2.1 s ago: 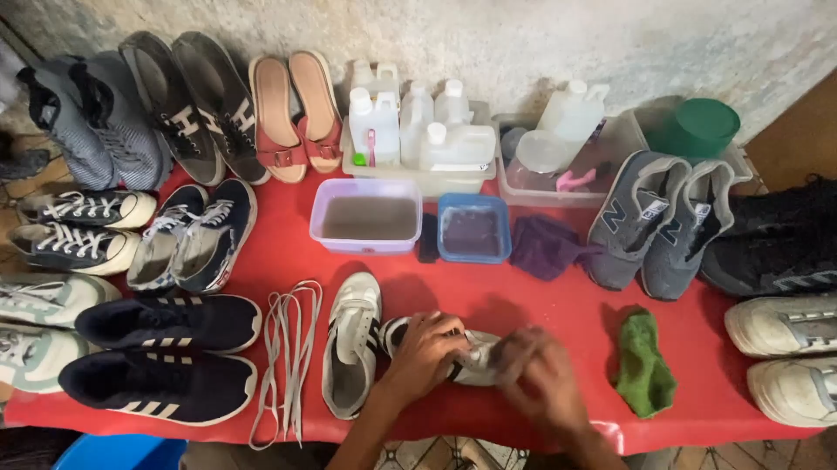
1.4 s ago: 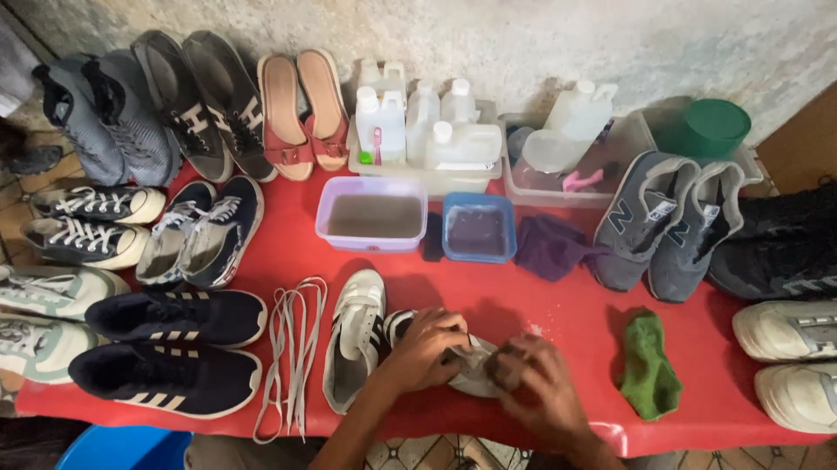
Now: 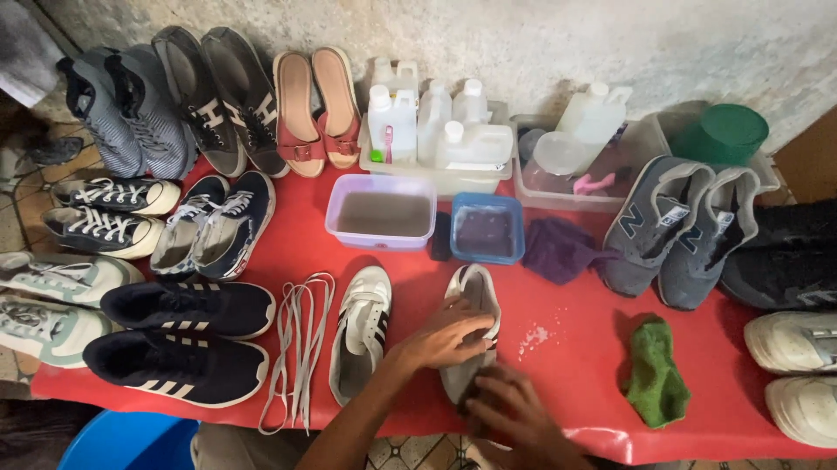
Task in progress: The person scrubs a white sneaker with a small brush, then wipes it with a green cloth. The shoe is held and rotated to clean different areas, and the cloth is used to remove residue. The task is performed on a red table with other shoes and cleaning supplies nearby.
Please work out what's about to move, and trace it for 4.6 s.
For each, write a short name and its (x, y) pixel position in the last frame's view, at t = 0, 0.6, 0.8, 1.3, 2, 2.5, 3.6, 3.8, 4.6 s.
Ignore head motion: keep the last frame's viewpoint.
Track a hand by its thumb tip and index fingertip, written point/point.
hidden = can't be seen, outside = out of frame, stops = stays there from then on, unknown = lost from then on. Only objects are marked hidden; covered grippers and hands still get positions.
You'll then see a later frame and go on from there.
small brown scrub brush: (481, 396) (505, 370) (495, 386) (483, 399) (482, 398) (483, 392) (488, 385) (476, 394) (495, 377)
right hand: (471, 438)/(470, 406) (488, 392)/(498, 361) (477, 414)/(473, 394) (470, 427)/(467, 410) (467, 436)/(466, 406) (466, 445)/(467, 403) (471, 412)/(474, 383) (467, 441)/(461, 402) (479, 405)/(483, 367)

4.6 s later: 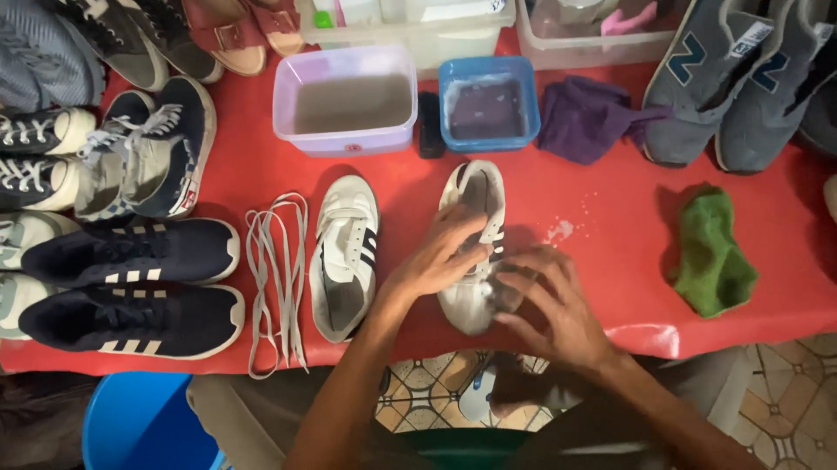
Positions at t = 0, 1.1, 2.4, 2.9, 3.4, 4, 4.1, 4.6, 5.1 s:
small brown scrub brush: (514, 285) (493, 311) (514, 288) (512, 299) (505, 306) (502, 298) (505, 296) (505, 302) (500, 307)
right hand: (497, 319)/(497, 275) (488, 363)/(475, 323) (498, 325)/(496, 285) (492, 332)/(489, 304) (489, 352)/(481, 325) (489, 333)/(479, 316) (491, 332)/(487, 307) (489, 351)/(483, 310) (483, 360)/(477, 325)

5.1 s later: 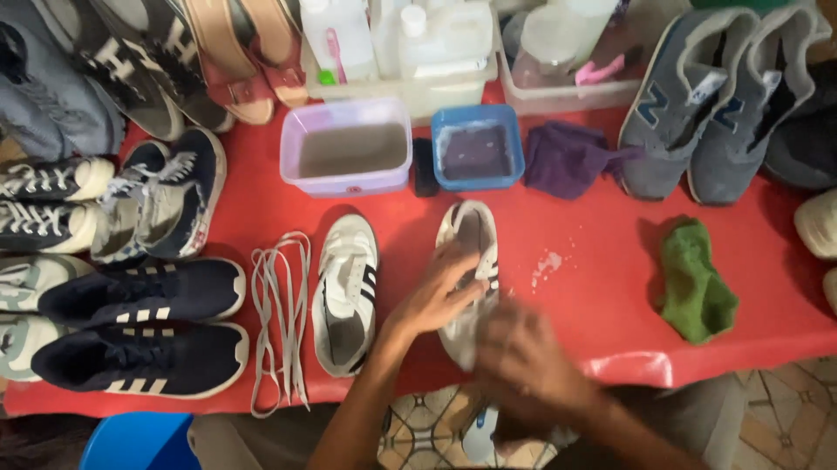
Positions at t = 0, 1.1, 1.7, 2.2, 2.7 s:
small brown scrub brush: (493, 334) (463, 358) (442, 364) (492, 332) (502, 299)
left hand: (484, 283)/(473, 284) (486, 273)/(491, 264) (489, 285)/(487, 291) (489, 280)/(481, 292) (484, 275)/(486, 279)
right hand: (479, 387)/(471, 353) (435, 406)/(445, 368) (415, 402)/(422, 369) (468, 374)/(473, 340) (492, 347)/(480, 309)

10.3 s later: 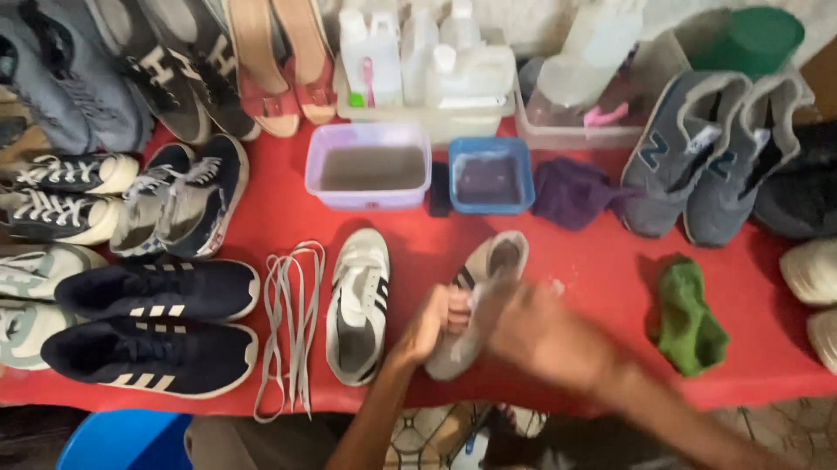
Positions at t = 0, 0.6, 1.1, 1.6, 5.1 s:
small brown scrub brush: (497, 300) (487, 326) (490, 319) (490, 321) (493, 285)
right hand: (511, 322)/(499, 311) (503, 316)/(480, 290) (506, 314)/(492, 305) (495, 319)/(482, 315) (478, 345)/(472, 315)

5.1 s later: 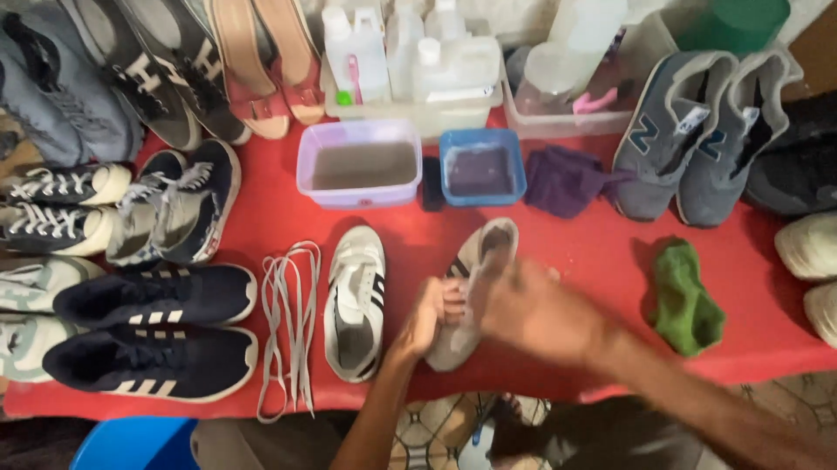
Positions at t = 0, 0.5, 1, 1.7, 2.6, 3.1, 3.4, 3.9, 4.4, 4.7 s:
white sneaker with black stripes: (471, 295) (473, 292) (470, 291) (469, 293) (472, 293) (471, 295) (470, 289) (464, 289) (481, 312) (493, 334)
small brown scrub brush: (489, 278) (498, 267) (494, 268) (499, 266) (554, 288) (491, 295) (515, 262) (558, 286) (574, 301) (583, 305)
left hand: (448, 280)/(471, 284) (443, 276)/(478, 285) (438, 278)/(474, 287) (441, 281)/(462, 287) (430, 279)/(465, 283) (449, 279)/(474, 297) (439, 277)/(468, 276) (451, 269)/(476, 258) (463, 293)/(461, 278) (476, 326)/(465, 324)
right hand: (477, 338)/(469, 309) (489, 319)/(464, 293) (485, 319)/(460, 293) (521, 294)/(511, 293) (532, 315)/(548, 284) (495, 338)/(469, 312) (507, 311)/(504, 263) (550, 303)/(565, 277) (567, 322)/(581, 295) (571, 321)/(586, 292)

